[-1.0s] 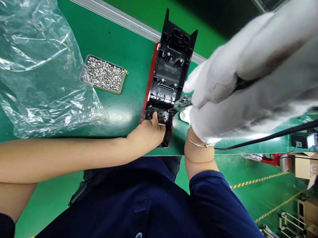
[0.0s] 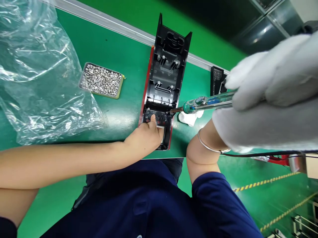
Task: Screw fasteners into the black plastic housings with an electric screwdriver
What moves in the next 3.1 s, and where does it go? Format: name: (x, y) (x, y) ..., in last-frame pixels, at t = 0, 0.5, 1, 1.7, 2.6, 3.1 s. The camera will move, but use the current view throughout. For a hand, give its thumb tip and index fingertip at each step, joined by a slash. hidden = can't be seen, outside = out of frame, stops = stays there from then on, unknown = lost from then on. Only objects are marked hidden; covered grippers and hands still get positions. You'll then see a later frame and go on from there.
corded electric screwdriver with clear handle: hidden (301, 112) (297, 96) (268, 103) (234, 117) (234, 117)
left hand: (153, 129)/(152, 133) (151, 130)/(152, 133) (146, 126)/(151, 126) (140, 129)/(140, 129) (133, 95)/(135, 101) (128, 92)/(129, 98)

